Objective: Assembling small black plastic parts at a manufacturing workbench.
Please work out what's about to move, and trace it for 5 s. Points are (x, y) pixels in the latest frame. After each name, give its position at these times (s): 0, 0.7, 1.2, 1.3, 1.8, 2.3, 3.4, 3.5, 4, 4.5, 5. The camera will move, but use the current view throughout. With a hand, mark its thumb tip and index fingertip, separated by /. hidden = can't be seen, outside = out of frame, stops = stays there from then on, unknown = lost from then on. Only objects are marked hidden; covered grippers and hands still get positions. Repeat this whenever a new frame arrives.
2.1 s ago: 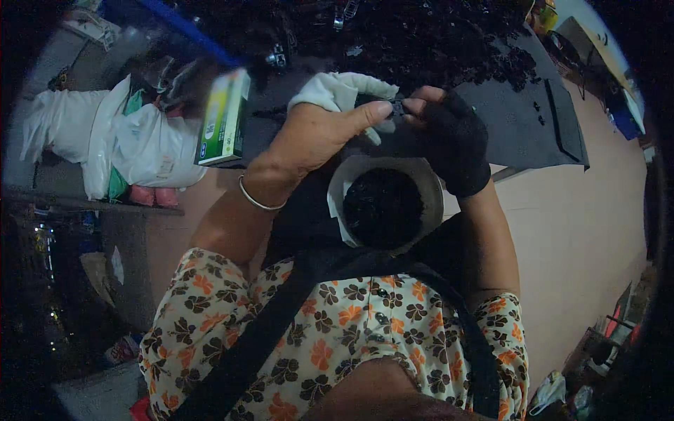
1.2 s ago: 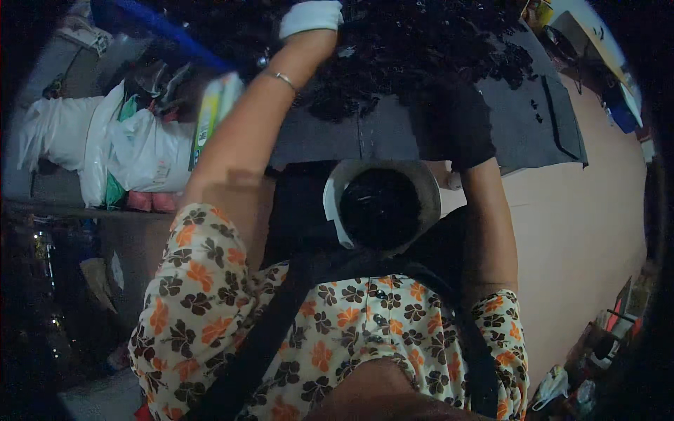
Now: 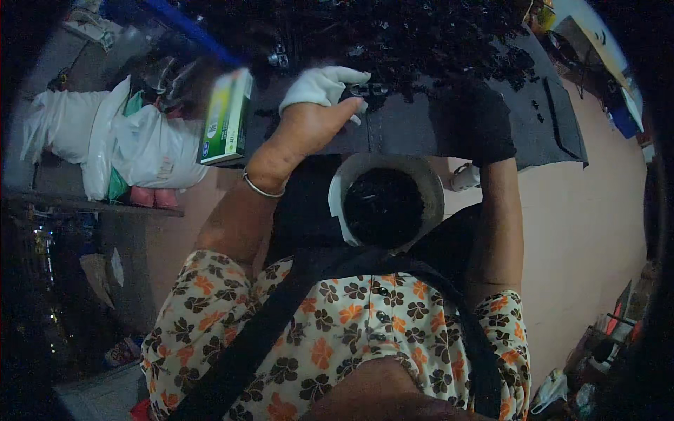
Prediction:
black plastic clip: (365, 91) (378, 101) (390, 92) (389, 92) (381, 121) hidden hidden hidden hidden hidden hidden
black plastic clip: hidden hidden hidden hidden hidden hidden (381, 98) (381, 99) (382, 102) (378, 127) hidden
left hand: (359, 100)/(365, 78) (376, 109)/(383, 90) (379, 126)/(387, 105) (383, 133)/(392, 113) (371, 133)/(375, 116) (312, 43)/(324, 28) (381, 110)/(391, 87) (381, 109)/(389, 87) (384, 109)/(382, 95) (375, 131)/(374, 114) (306, 61)/(307, 50)
right hand: (449, 100)/(454, 81) (412, 124)/(404, 109) (400, 110)/(397, 117) (397, 112)/(395, 118) (385, 133)/(388, 115) (434, 106)/(434, 84) (408, 103)/(402, 95) (407, 100)/(400, 95) (397, 104)/(402, 89) (394, 142)/(396, 129) (412, 92)/(413, 73)

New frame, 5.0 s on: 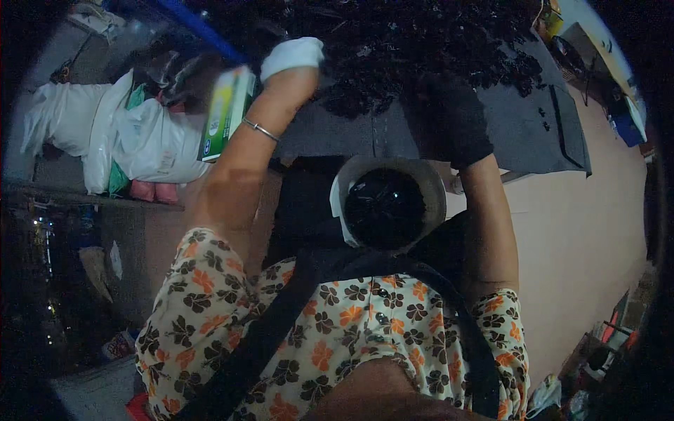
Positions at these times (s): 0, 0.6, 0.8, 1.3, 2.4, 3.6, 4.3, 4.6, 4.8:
black plastic clip: hidden (359, 84) (384, 100) (383, 109) hidden hidden hidden hidden hidden
black plastic clip: hidden hidden hidden hidden hidden (383, 100) (388, 137) hidden hidden
left hand: (311, 62)/(313, 50) (347, 76)/(360, 63) (367, 89)/(386, 90) (385, 115)/(392, 102) (342, 31)/(339, 23) (388, 109)/(392, 88) (381, 137)/(390, 120) (371, 36)/(365, 13) (372, 30)/(376, 16)
right hand: (419, 98)/(421, 77) (421, 110)/(426, 85) (416, 121)/(412, 107) (404, 121)/(406, 107) (408, 128)/(410, 106) (419, 127)/(415, 120) (396, 155)/(402, 133) (419, 105)/(424, 83) (414, 99)/(417, 73)

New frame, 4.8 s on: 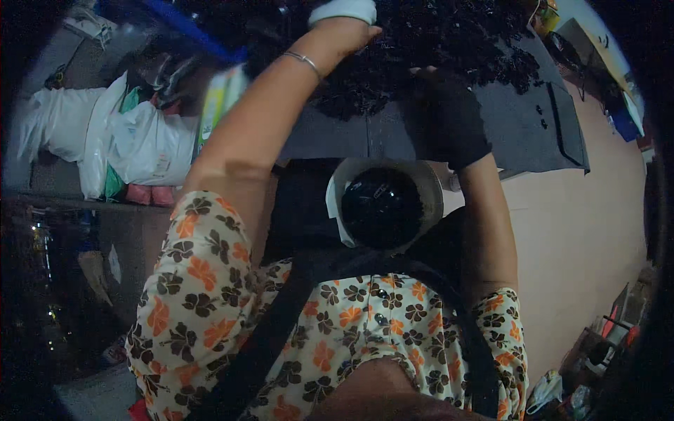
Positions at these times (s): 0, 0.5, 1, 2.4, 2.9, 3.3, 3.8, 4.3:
black plastic clip: hidden (369, 52) (394, 94) (382, 133) hidden hidden hidden hidden
left hand: (370, 27)/(374, 13) (372, 60)/(378, 43) (394, 107)/(408, 85) (377, 133)/(386, 110) (348, 24)/(345, 17) (354, 64)/(367, 43) (392, 63)/(404, 38) (366, 38)/(352, 28)
right hand: (414, 96)/(416, 69) (420, 95)/(423, 80) (422, 109)/(421, 101) (396, 149)/(398, 135) (412, 98)/(409, 69) (415, 106)/(415, 83) (418, 105)/(422, 90) (394, 133)/(393, 113)

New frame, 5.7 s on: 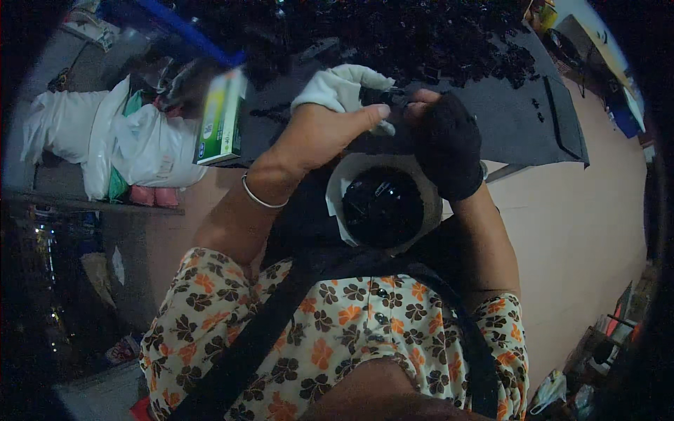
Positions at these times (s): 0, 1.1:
black plastic clip: (382, 98) (358, 120)
left hand: (385, 108)/(387, 87) (349, 128)/(351, 113)
right hand: (415, 119)/(411, 108) (418, 81)/(420, 55)

